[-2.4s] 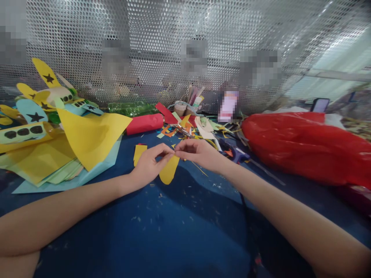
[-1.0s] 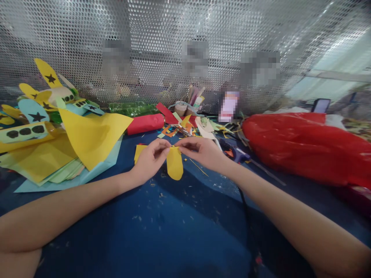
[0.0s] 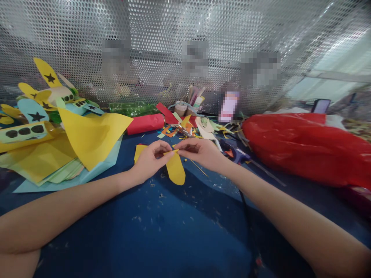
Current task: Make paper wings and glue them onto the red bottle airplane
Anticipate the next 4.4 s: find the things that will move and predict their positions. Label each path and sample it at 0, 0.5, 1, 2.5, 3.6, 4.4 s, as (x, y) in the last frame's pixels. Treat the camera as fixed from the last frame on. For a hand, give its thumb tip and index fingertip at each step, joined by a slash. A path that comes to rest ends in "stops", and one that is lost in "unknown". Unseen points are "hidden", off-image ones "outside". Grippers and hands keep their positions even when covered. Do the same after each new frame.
yellow paper wing: (175, 168) (169, 162) (166, 159) (168, 156) (159, 158) (171, 167)
red-handled scissors: (187, 134) (193, 144) (194, 139) (183, 158) (194, 143) (195, 141)
left hand: (173, 152)/(170, 151) (168, 149)/(171, 147) (165, 144)/(166, 144) (165, 140)/(167, 140) (163, 139)/(166, 144) (172, 150)/(174, 151)
right hand: (177, 152)/(174, 150) (193, 147)/(202, 147) (194, 140)/(202, 144) (170, 161)/(186, 156) (195, 143)/(203, 143) (174, 154)/(174, 154)

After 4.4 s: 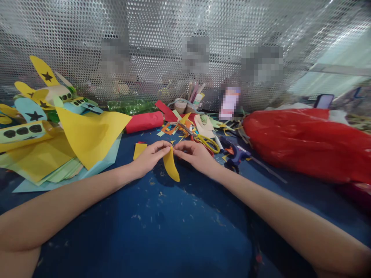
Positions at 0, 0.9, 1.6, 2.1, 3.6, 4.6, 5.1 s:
yellow paper wing: (170, 165) (168, 160) (175, 159) (168, 163) stops
left hand: (171, 148)/(173, 149) (166, 143)/(167, 144) (169, 145)/(169, 145) (170, 146)/(174, 147) (173, 148)/(171, 146) stops
right hand: (173, 152)/(173, 152) (183, 157)/(183, 157) (186, 137)/(183, 132) (174, 152)/(174, 151) (176, 150)/(176, 149) stops

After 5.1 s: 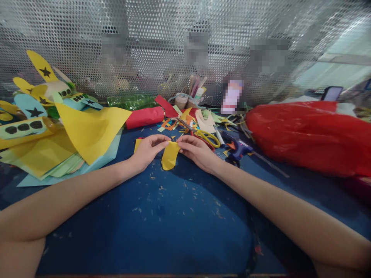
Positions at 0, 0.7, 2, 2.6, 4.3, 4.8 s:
yellow paper wing: (170, 156) (170, 157) (178, 162) (179, 163) (183, 167) (184, 164)
large yellow paper sheet: (92, 130) (92, 130) (72, 121) (84, 137) (84, 124) (84, 124)
red paper-wrapped bottle airplane: (144, 117) (144, 117) (144, 117) (144, 117) (161, 126) (169, 120)
blue hot glue gun: (238, 148) (238, 148) (238, 148) (238, 148) (238, 148) (242, 139)
left hand: (171, 143)/(170, 141) (171, 143)/(169, 142) (125, 112)/(123, 105) (96, 108)/(96, 92) (151, 136)/(155, 120) (170, 127)/(158, 114)
right hand: (177, 144)/(178, 143) (178, 143)/(178, 143) (174, 146)/(173, 143) (173, 147)/(173, 146) (174, 155)/(176, 151) unknown

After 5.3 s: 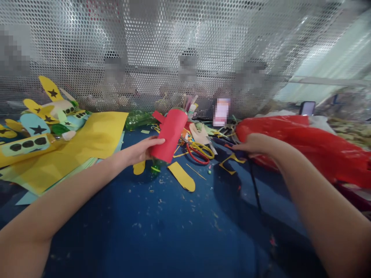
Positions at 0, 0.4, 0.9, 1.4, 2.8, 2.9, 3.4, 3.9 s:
red paper-wrapped bottle airplane: (168, 137) (165, 143) (159, 147) (159, 147) (148, 148) stops
blue hot glue gun: (235, 144) (223, 124) (209, 133) (204, 146) (185, 168) (183, 169) (181, 173) (182, 172)
left hand: (166, 139)/(169, 140) (164, 142)/(169, 145) (155, 138)/(165, 145) (155, 135)/(166, 145) (143, 139)/(151, 144) (143, 140)/(151, 145) stops
right hand: (227, 148)/(244, 148) (223, 129)/(222, 129) (199, 139)/(199, 141) (197, 146)/(194, 159) (177, 173)/(180, 185) (177, 173)/(180, 186) (173, 179)/(178, 190) (174, 177)/(178, 189)

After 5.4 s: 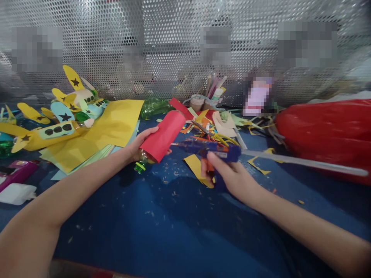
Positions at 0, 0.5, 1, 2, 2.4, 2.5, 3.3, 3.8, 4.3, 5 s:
yellow paper wing: (197, 169) (197, 169) (197, 169) (207, 187) (205, 187) (205, 187) (203, 190) stops
red paper-wrapped bottle airplane: (163, 137) (162, 137) (162, 137) (179, 151) stops
blue hot glue gun: (213, 152) (255, 137) (248, 141) (251, 148) stops
left hand: (157, 127)/(168, 136) (157, 129)/(168, 137) (157, 128)/(168, 137) (174, 140)/(183, 150) (178, 142)/(183, 144) (177, 142)/(183, 145) (180, 141)/(182, 140) stops
right hand: (205, 151)/(206, 170) (255, 120)/(251, 143) (225, 142)/(235, 149) (191, 173)/(190, 174) (188, 176)/(190, 177) (189, 176)/(190, 176) (185, 178)/(189, 181) (185, 180)/(189, 183) (186, 175)/(193, 181) (185, 177)/(186, 182)

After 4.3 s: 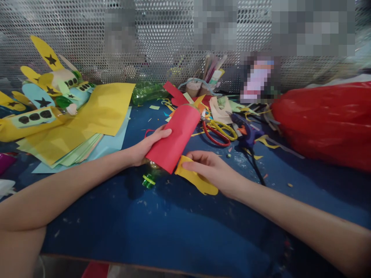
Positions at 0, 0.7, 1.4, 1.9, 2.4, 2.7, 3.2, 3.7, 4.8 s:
yellow paper wing: (196, 177) (194, 179) (195, 181) (194, 180) (195, 182) (196, 180) (196, 180) (197, 182) (187, 132)
red paper-wrapped bottle airplane: (174, 140) (174, 140) (174, 141) (174, 141) (174, 141) (174, 140) (174, 140) (174, 140) (154, 115)
left hand: (173, 128)/(176, 126) (174, 129)/(176, 127) (175, 130)/(175, 127) (174, 130)/(175, 127) (175, 130)/(178, 129) (174, 129)/(177, 130) (174, 130)/(176, 129) (175, 130)/(176, 128) (149, 103)/(155, 107)
right hand: (179, 163)/(186, 170) (178, 166)/(180, 170) (174, 172)/(177, 174) (175, 171)/(177, 173) (174, 171)/(177, 173) (177, 164)/(177, 173) (177, 164)/(178, 172) (174, 176)/(179, 174) (205, 128)/(186, 150)

